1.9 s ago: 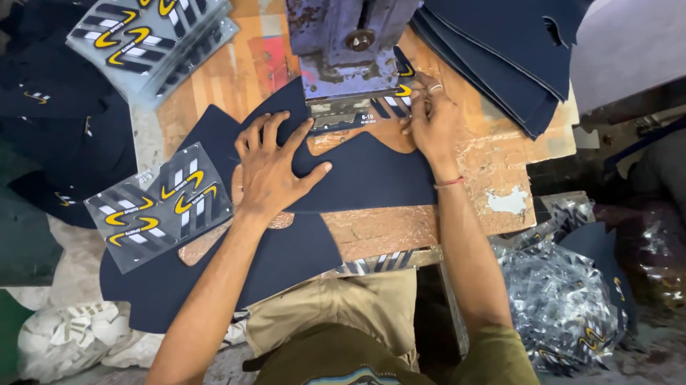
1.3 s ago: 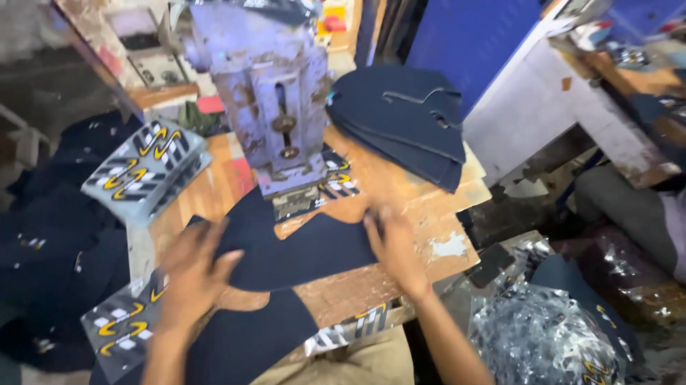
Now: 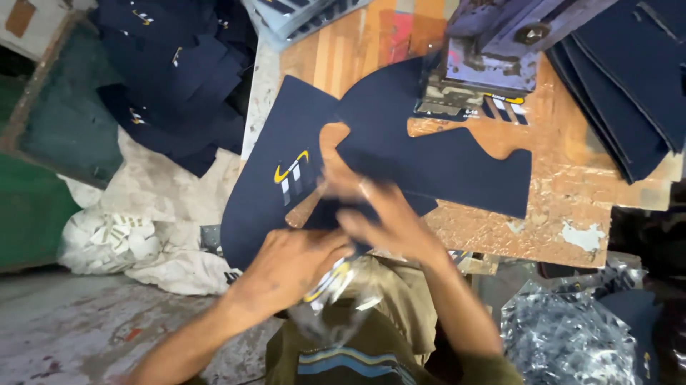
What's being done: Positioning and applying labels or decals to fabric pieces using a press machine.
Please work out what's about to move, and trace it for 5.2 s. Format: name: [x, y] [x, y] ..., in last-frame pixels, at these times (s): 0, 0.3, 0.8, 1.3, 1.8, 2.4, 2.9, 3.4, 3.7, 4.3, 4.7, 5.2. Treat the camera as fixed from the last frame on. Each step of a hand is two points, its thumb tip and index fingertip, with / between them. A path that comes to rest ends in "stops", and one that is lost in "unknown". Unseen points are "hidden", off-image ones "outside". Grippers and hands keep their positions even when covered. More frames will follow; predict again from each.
navy fabric shoe upper: [268, 214] [271, 218] [120, 122] [184, 93] stops
navy fabric shoe upper: [402, 150] [402, 150] [402, 150] [402, 150] [402, 150] [388, 150] [257, 204] [249, 205] stops
navy fabric shoe upper: [632, 64] [632, 64] [632, 64] [632, 64] [632, 64] [632, 64] outside [406, 187] [401, 164] [392, 152] [394, 157] [390, 135]
clear sheet of yellow and white decals: [334, 287] [493, 232] [577, 205] [582, 211] [608, 216] [648, 250] [648, 250] [648, 250] [648, 250] [648, 250] [648, 250] [474, 160]
clear sheet of yellow and white decals: [482, 106] [482, 106] [482, 106] [482, 106] [482, 106] [482, 106] [288, 147] [299, 133] stops
left hand: [349, 256]/[346, 246] [360, 222]/[334, 168] [128, 174]/[122, 163] [368, 198]/[365, 174] [369, 153]/[361, 126] [410, 78]/[403, 59] [237, 147]/[214, 129] [422, 190]/[415, 126] [419, 148]/[399, 82] [414, 126]/[396, 65] [411, 133]/[409, 96] [419, 162]/[427, 119]
right hand: [335, 213]/[328, 174] [552, 234]/[548, 232] [508, 213]/[527, 200] [537, 211]/[555, 199] [552, 218]/[567, 202] [636, 155]/[661, 142] outside [450, 268]/[458, 254] [476, 159]/[503, 121] [487, 117]/[493, 111] [554, 235]/[603, 231] [512, 198]/[521, 180]

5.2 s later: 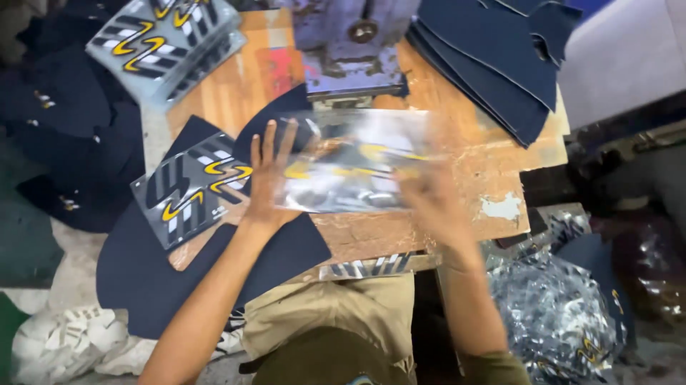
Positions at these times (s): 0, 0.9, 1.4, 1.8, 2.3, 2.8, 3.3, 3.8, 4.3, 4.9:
navy fabric shoe upper: [159, 283] [159, 283] [159, 283] [159, 283] [165, 304] [246, 262] [252, 262] [132, 285] [78, 186] [78, 186]
navy fabric shoe upper: [289, 160] [305, 174] [310, 170] [313, 173] [293, 169] stops
clear sheet of yellow and white decals: [354, 163] [367, 105] [368, 107] [368, 111] [363, 103] stops
clear sheet of yellow and white decals: [195, 189] [195, 189] [195, 189] [195, 189] [180, 202] [287, 164] [293, 305] [405, 174] [404, 165] [590, 319]
clear sheet of yellow and white decals: [161, 30] [161, 30] [161, 30] [161, 30] [161, 30] [161, 30] [161, 30] [161, 30] [151, 28] [135, 57]
left hand: [325, 176]/[315, 136] [319, 160]/[303, 122] [320, 161]/[306, 122] [322, 162]/[307, 124] [158, 201]/[126, 199] [253, 179]/[220, 132] [275, 146]/[283, 162] [86, 267]/[72, 254] [180, 65]/[135, 31] [126, 144]/[122, 119]
right hand: [410, 182]/[414, 163] [412, 104]/[411, 87] [406, 107]/[413, 85] [406, 108]/[413, 85] [404, 191]/[409, 181] [329, 169]/[336, 124] [332, 295]/[330, 292] [441, 181]/[447, 179] [443, 177]/[453, 166] [612, 287]/[619, 294]

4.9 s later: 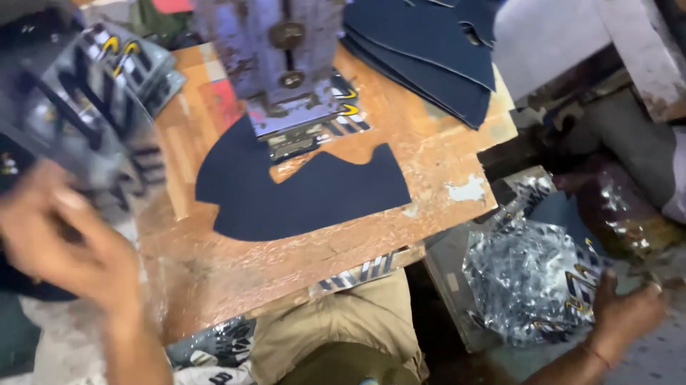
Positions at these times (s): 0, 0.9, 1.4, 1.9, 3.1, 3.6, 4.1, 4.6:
navy fabric shoe upper: [263, 195] [266, 195] [164, 331] [136, 341] stops
navy fabric shoe upper: [429, 27] [429, 27] [432, 20] [417, 99] [276, 200] [277, 201] [269, 201] [258, 199]
clear sheet of yellow and white decals: [322, 123] [322, 123] [178, 230] [166, 238] stops
clear sheet of yellow and white decals: [80, 118] [396, 200] [447, 195] [447, 195] [447, 195] [391, 201] [267, 129] [264, 130]
left hand: [84, 207]/[76, 182] [262, 125]/[242, 108] [138, 267]/[102, 269] [196, 216]/[202, 171] [279, 162]/[241, 127] [287, 201]/[275, 163] [288, 196]/[264, 163] [289, 196]/[256, 155]
right hand: [588, 260]/[596, 265] [432, 176]/[441, 159] [429, 58]/[438, 37] [435, 193]/[421, 182] [379, 164]/[403, 130] [446, 198]/[442, 184] [325, 131]/[326, 123] [322, 141]/[324, 120]

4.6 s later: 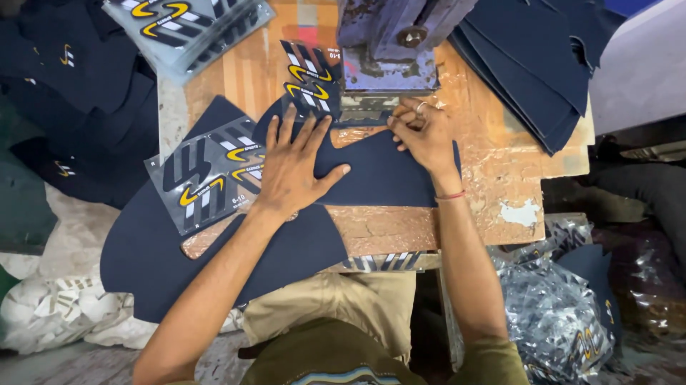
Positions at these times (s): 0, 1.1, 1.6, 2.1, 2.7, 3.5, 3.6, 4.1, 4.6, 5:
navy fabric shoe upper: [166, 267] [166, 267] [188, 298] [291, 274] [273, 258] [112, 106] stops
navy fabric shoe upper: [332, 166] [350, 172] [336, 175] [336, 175] [336, 175] [336, 175] [336, 175] [336, 175] [329, 160] [323, 162]
clear sheet of yellow and white decals: [209, 176] [209, 176] [186, 195] [320, 194] [397, 256] [474, 203] [571, 270] hidden hidden hidden
clear sheet of yellow and white decals: [338, 94] [344, 96] [340, 96] [340, 96] [340, 96] [340, 96] [340, 96] [340, 96] [322, 99] [318, 96]
clear sheet of yellow and white decals: [177, 11] [177, 11] [177, 11] [177, 11] [180, 4] outside outside [403, 203] [444, 174] [444, 178]
left hand: [346, 169]/[325, 118] [343, 170]/[325, 119] [159, 204]/[133, 203] [307, 164]/[300, 144] [284, 218]/[242, 155] [218, 25]/[197, 3] [209, 12]/outside [387, 236]/[409, 218] [305, 103]/[262, 61] [313, 103]/[271, 44]
right hand: [391, 122]/[398, 101] [396, 128]/[404, 107] [399, 216]/[413, 190] [357, 172]/[349, 160] [429, 255]/[430, 242] [517, 226]/[530, 208] [587, 270]/[598, 259] [499, 226]/[475, 200] [482, 188]/[485, 174] [481, 194]/[483, 183]

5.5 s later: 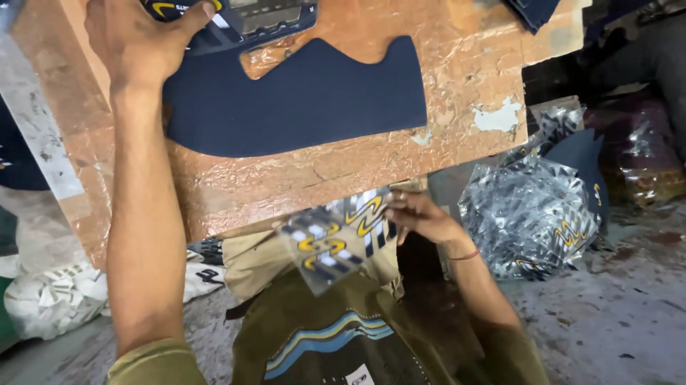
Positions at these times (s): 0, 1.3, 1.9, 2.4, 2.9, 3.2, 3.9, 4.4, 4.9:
navy fabric shoe upper: [238, 96] [127, 222] [140, 250] [168, 223] [99, 264] stops
navy fabric shoe upper: outside outside outside outside [273, 158] [264, 124] [259, 98] [252, 103] [257, 98]
clear sheet of yellow and white decals: [220, 16] [68, 132] [88, 163] [61, 182] [60, 174] stops
clear sheet of yellow and white decals: [341, 233] [363, 218] [508, 124] [508, 124] [508, 124] [508, 124] [508, 124] [502, 147] [230, 14]
left hand: [201, 17]/outside [88, 165]/outside [102, 198]/outside [158, 174]/[53, 113] [279, 135]/[225, 69] [270, 86]/[193, 8] [271, 47]/outside [269, 99]/[250, 45] [277, 97]/[250, 44]
right hand: [390, 215]/[381, 208] [410, 206]/[412, 209] outside outside [356, 191]/[361, 177] [345, 69]/outside [360, 25]/outside [563, 132]/[562, 118] [335, 24]/[330, 9]

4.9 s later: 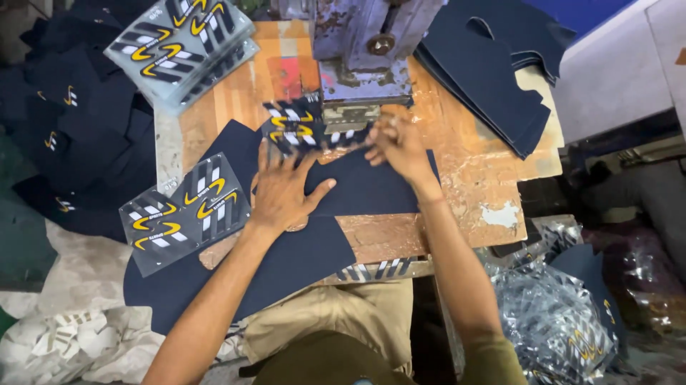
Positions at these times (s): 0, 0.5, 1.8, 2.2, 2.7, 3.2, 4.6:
navy fabric shoe upper: [188, 283] [188, 283] [188, 283] [215, 284] [223, 284] [194, 263] [56, 99]
clear sheet of yellow and white decals: [184, 212] [184, 212] [184, 212] [199, 223] [178, 306] [351, 250] [481, 191]
clear sheet of yellow and white decals: [319, 128] [320, 112] [316, 104] stops
left hand: [333, 181]/[320, 145] [333, 175]/[312, 133] [313, 177]/[299, 137] [206, 206]/[166, 193] [230, 335]/[231, 341] [277, 260]/[245, 221] [285, 156]/[246, 116]
right hand: [377, 139]/[375, 129] [374, 134]/[377, 117] [384, 153]/[385, 136] [367, 196]/[368, 182] [231, 184]/[214, 158] [403, 244]/[393, 233] [456, 195]/[461, 183]

